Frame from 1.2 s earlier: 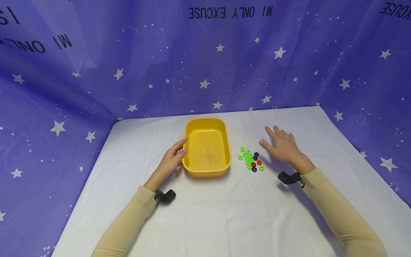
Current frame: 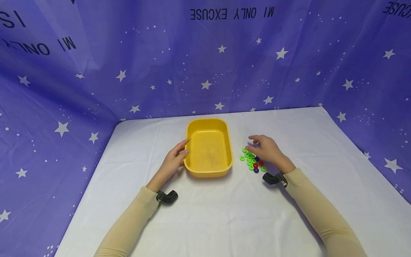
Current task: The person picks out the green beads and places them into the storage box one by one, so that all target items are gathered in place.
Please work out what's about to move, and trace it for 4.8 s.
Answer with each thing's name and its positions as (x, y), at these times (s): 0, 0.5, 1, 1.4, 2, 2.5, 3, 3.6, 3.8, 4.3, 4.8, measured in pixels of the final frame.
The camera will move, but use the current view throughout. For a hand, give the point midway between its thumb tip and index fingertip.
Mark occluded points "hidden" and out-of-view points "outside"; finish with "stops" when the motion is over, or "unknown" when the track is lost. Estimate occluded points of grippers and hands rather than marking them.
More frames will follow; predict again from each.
green ring bead: (245, 151) (245, 151) (244, 150) (244, 149) (245, 143) (227, 137) (205, 147) (194, 159) (195, 161) stops
right hand: (248, 143) (242, 149) (243, 150) (243, 150) (243, 144) (225, 138) (203, 148) (192, 160) (193, 161) stops

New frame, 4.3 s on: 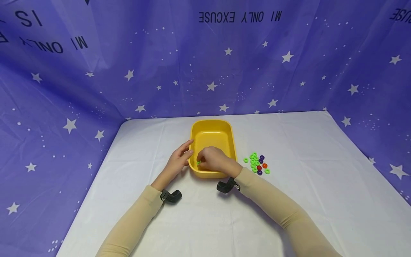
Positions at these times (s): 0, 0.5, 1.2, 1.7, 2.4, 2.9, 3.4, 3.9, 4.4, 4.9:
right hand: (197, 164) (197, 164) (198, 161) (217, 146) (254, 140) (257, 150) (255, 153) stops

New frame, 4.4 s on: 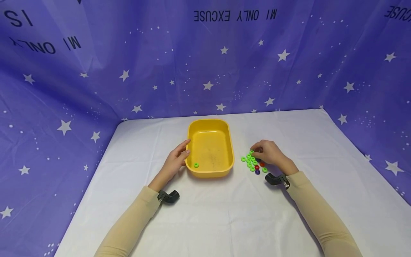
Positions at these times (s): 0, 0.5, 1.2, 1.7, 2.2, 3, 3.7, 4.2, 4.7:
green ring bead: (252, 152) (252, 151) (253, 147) (244, 143) (225, 141) (200, 149) (197, 156) (198, 161) (200, 163)
right hand: (251, 153) (252, 152) (252, 148) (243, 143) (224, 142) (198, 151) (195, 158) (197, 162) (198, 164)

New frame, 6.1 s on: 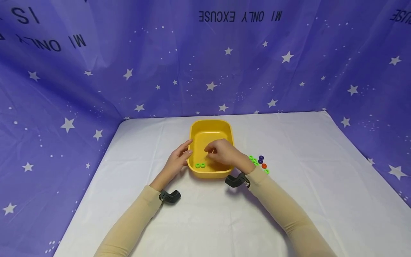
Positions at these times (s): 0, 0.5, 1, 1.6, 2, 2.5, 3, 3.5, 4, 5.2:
green ring bead: (255, 161) (255, 161) (255, 161) (255, 161) (255, 161) (255, 160) (255, 159) (256, 156) (252, 146) (210, 148)
right hand: (206, 154) (223, 143) (245, 146) (254, 156) (254, 160) (256, 161) (255, 160) (256, 157) (250, 147) (208, 150)

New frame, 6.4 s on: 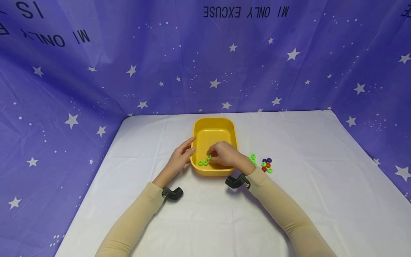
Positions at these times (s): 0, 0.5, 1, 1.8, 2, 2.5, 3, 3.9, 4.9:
right hand: (207, 158) (208, 161) (208, 162) (208, 161) (207, 157) (225, 139) (249, 142) (253, 156) (253, 156)

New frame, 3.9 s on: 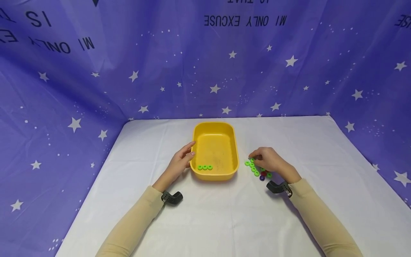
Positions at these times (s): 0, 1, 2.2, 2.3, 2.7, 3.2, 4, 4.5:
green ring bead: (252, 160) (252, 159) (233, 144) (229, 144) (215, 146) (208, 153) (207, 160) (208, 162)
right hand: (252, 160) (252, 160) (232, 145) (228, 146) (214, 148) (207, 154) (206, 162) (206, 162)

